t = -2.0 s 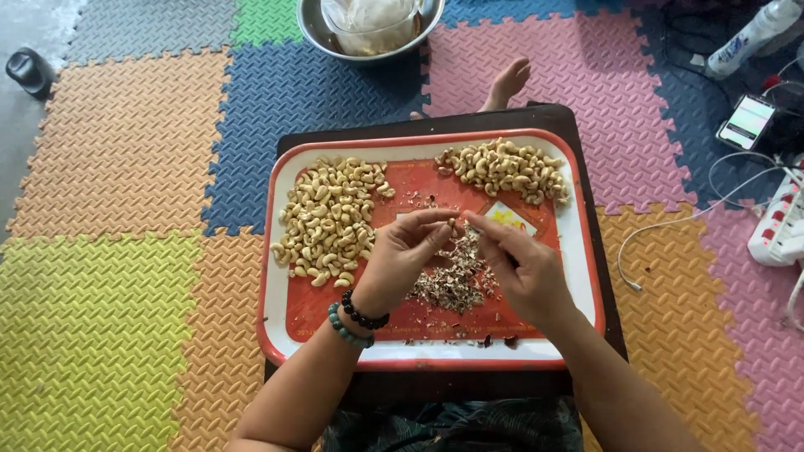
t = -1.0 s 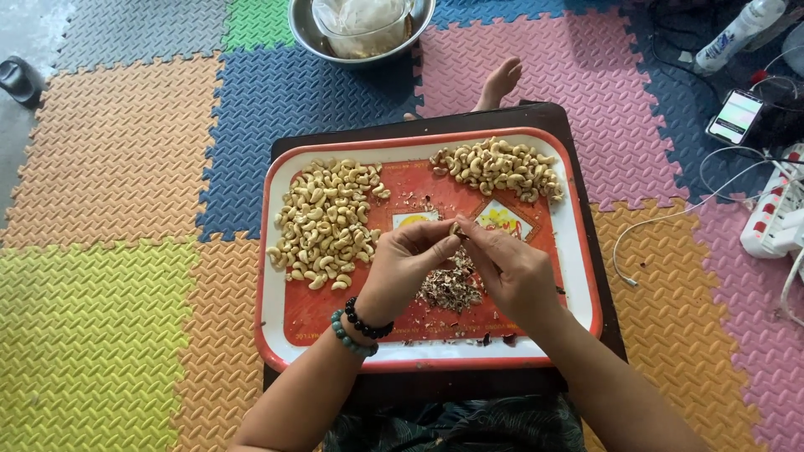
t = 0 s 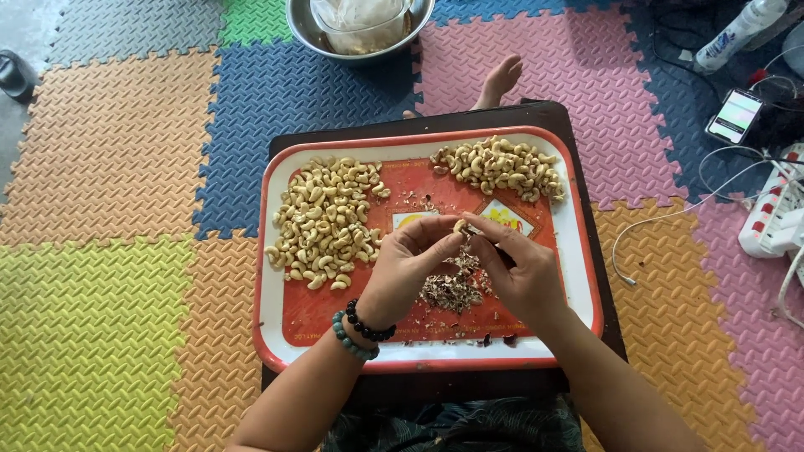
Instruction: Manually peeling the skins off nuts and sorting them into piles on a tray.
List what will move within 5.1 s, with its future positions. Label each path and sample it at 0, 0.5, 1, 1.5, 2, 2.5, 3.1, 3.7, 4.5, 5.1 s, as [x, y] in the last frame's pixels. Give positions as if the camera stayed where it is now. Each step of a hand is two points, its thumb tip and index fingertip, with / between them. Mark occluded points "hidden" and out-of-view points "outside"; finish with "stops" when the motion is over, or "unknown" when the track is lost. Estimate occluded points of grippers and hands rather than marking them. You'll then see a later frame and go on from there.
left hand: [459, 238]/[456, 222] [442, 226]/[448, 220] [443, 231]/[448, 225] [447, 228]/[454, 220] [449, 230]/[458, 226] [450, 230]/[459, 228] [450, 233]/[459, 227] [451, 231]/[459, 222] [449, 235]/[459, 213] [455, 243]/[458, 231]
right hand: [476, 239]/[467, 213] [465, 246]/[458, 231] [469, 249]/[462, 221] [467, 245]/[461, 218] [470, 240]/[461, 218] [473, 237]/[460, 216] [473, 239]/[462, 219] [478, 240]/[469, 215] [479, 240]/[468, 221] [482, 242]/[468, 225]

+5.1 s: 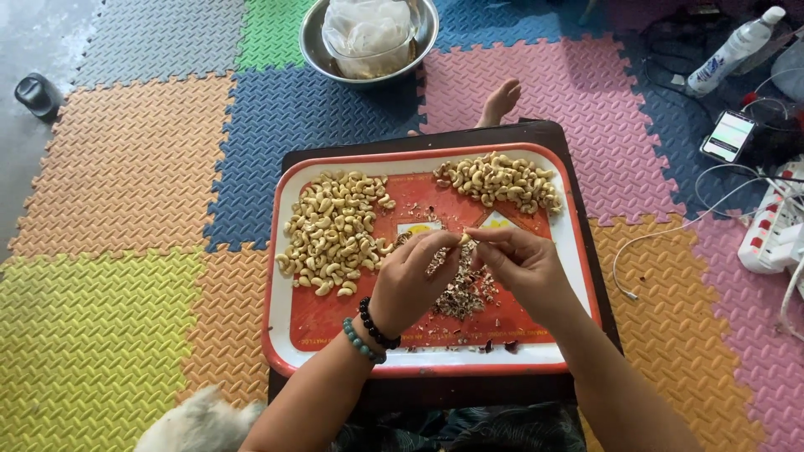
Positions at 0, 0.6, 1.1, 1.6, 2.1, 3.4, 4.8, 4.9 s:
small black-handled peeling knife: [505, 255] [585, 205] [578, 217] [505, 241] [498, 261] [500, 262] [508, 258] [505, 256]
cashew nut: hidden hidden [545, 211] [470, 239] [455, 234] [455, 238] [457, 234] [459, 232]
left hand: [457, 248]/[459, 236] [400, 215]/[402, 207] [442, 238]/[447, 228] [460, 247]/[464, 228] [453, 245]/[451, 226] [458, 249]/[451, 231] [457, 246]/[452, 230] [453, 238]/[455, 223]
right hand: [481, 248]/[468, 232] [568, 207]/[576, 169] [553, 219]/[552, 178] [468, 245]/[474, 203] [463, 247]/[459, 221] [467, 251]/[460, 229] [481, 234]/[471, 219] [473, 244]/[467, 226]

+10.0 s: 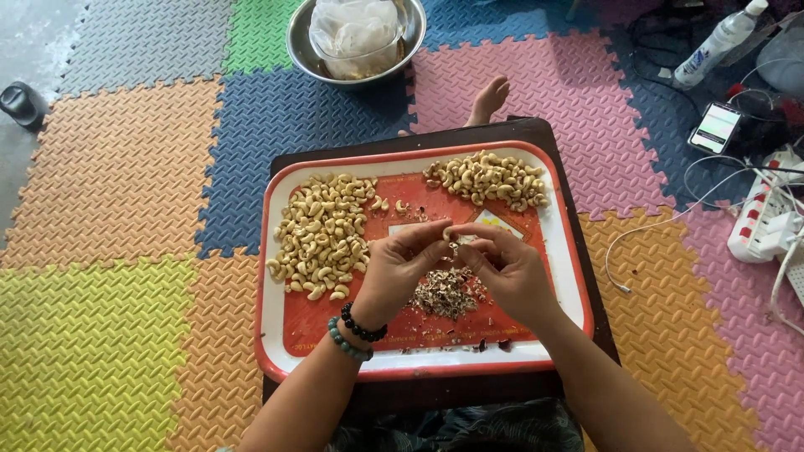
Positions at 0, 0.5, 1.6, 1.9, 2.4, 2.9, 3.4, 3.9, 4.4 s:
small black-handled peeling knife: [491, 257] [493, 260] [497, 261] [494, 263] [499, 263] [499, 266] [583, 202] [542, 206] [492, 232]
cashew nut: hidden hidden hidden hidden hidden hidden hidden [517, 206] [484, 228]
left hand: [445, 242]/[447, 222] [447, 245]/[448, 227] [446, 243]/[447, 231] [449, 247]/[447, 231] [450, 250]/[448, 235] [455, 253]/[450, 237] [401, 222]/[401, 200] [436, 247]/[435, 227] [448, 246]/[452, 233]
right hand: [462, 251]/[456, 227] [460, 252]/[456, 229] [465, 251]/[460, 229] [461, 255]/[457, 230] [470, 250]/[463, 233] [470, 252]/[461, 236] [566, 203]/[575, 161] [515, 210]/[522, 169] [495, 230]/[485, 194]

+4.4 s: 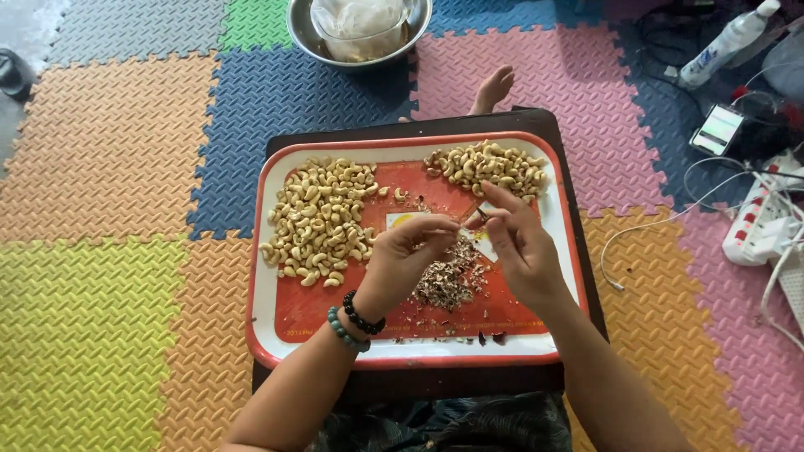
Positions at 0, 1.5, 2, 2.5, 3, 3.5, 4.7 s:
small black-handled peeling knife: [492, 222] [498, 253] [497, 255] [501, 259] [497, 251] [494, 256] [512, 253]
cashew nut: [485, 218] [453, 230] stops
right hand: [495, 220]/[486, 185] [466, 242]/[462, 223] [462, 239]/[456, 220] [471, 237]/[458, 227] [466, 242]/[461, 218] [462, 240]/[457, 218] [466, 233]/[451, 217]

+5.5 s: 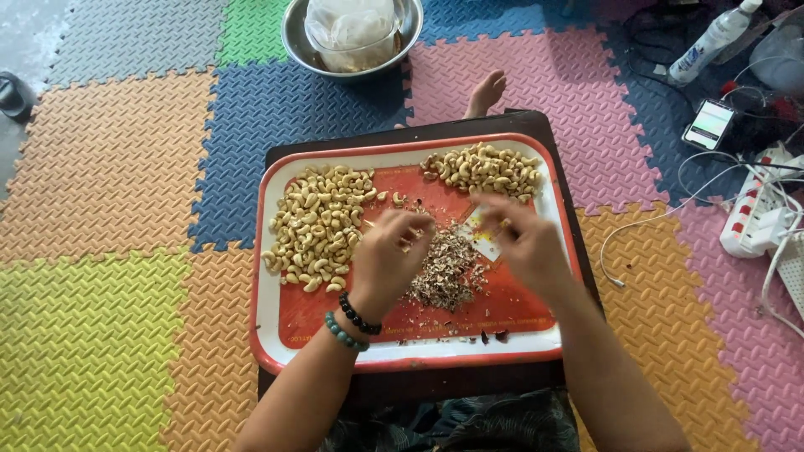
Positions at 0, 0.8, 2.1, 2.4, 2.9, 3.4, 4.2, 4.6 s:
small black-handled peeling knife: [506, 225] [564, 219] hidden hidden hidden [488, 227] [487, 233] [486, 239]
cashew nut: hidden [522, 198] hidden hidden hidden [457, 219] [448, 218] [447, 223]
left hand: [432, 231]/[430, 223] [443, 236]/[445, 223] [439, 227]/[447, 211] [442, 227]/[441, 209] [443, 229]/[443, 202] [441, 228]/[436, 200] [448, 231]/[440, 207] [447, 230]/[440, 206]
right hand: [487, 222]/[474, 218] [526, 209]/[534, 192] [592, 344]/[505, 282] [608, 363]/[526, 314] [564, 326]/[499, 314] [464, 221]/[457, 188] [468, 227]/[453, 208] [451, 236]/[448, 208]

